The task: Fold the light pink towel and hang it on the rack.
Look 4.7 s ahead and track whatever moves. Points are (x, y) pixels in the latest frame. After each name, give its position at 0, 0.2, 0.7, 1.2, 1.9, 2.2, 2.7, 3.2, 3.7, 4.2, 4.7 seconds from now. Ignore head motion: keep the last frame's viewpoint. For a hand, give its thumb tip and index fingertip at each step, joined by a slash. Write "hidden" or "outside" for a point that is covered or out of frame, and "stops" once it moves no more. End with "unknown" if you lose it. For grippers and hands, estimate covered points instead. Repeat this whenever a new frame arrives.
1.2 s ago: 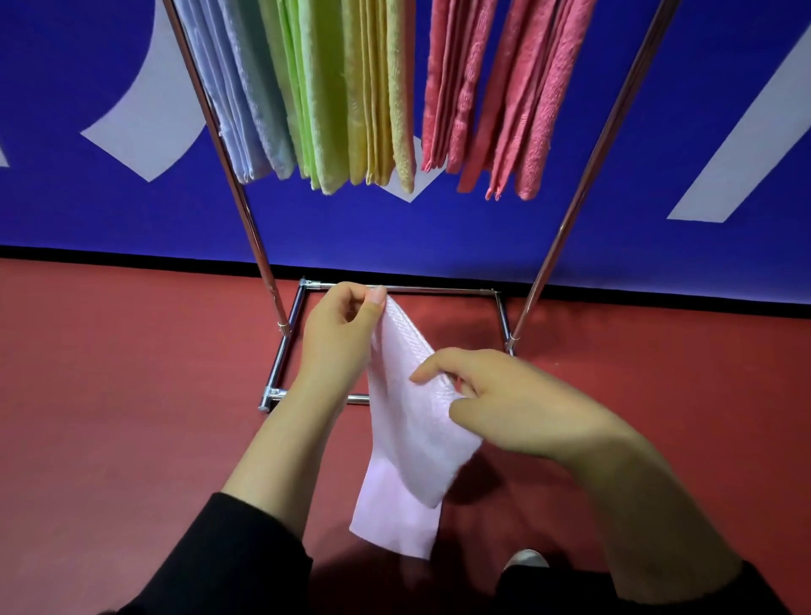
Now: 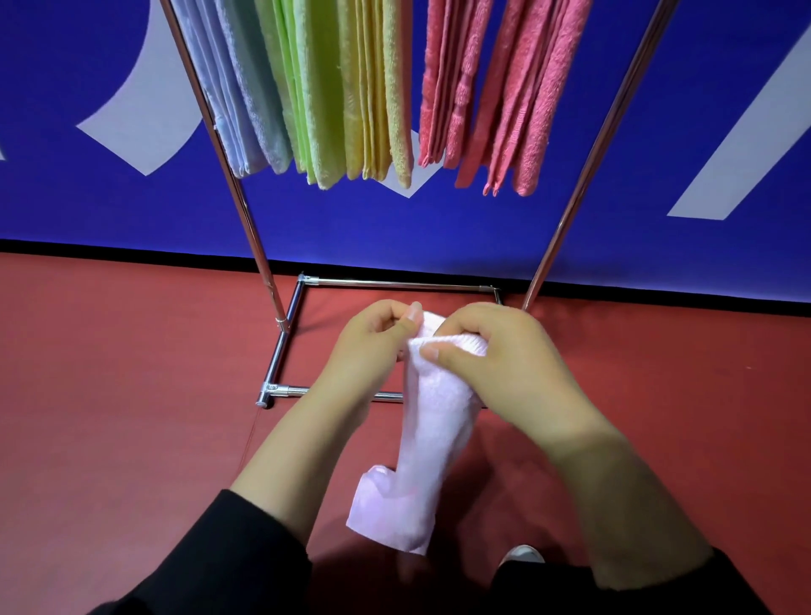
light pink towel: (426, 437) (433, 428) (421, 421) (427, 428) outside (417, 519) (438, 373) (410, 367) (358, 391) (438, 403) (429, 417)
left hand: (421, 307)/(426, 328) (434, 309)/(431, 322) (445, 311)/(435, 311) (438, 265)/(434, 274) unknown
right hand: (419, 345)/(432, 351) (438, 318)/(444, 321) (444, 307)/(450, 313) (466, 320)/(504, 320) (437, 208)/(545, 157) (544, 7)/outside (502, 266)/(457, 282) (407, 378)/(398, 351) (364, 428)/(352, 403) (425, 365)/(402, 378) (439, 393)/(429, 406)

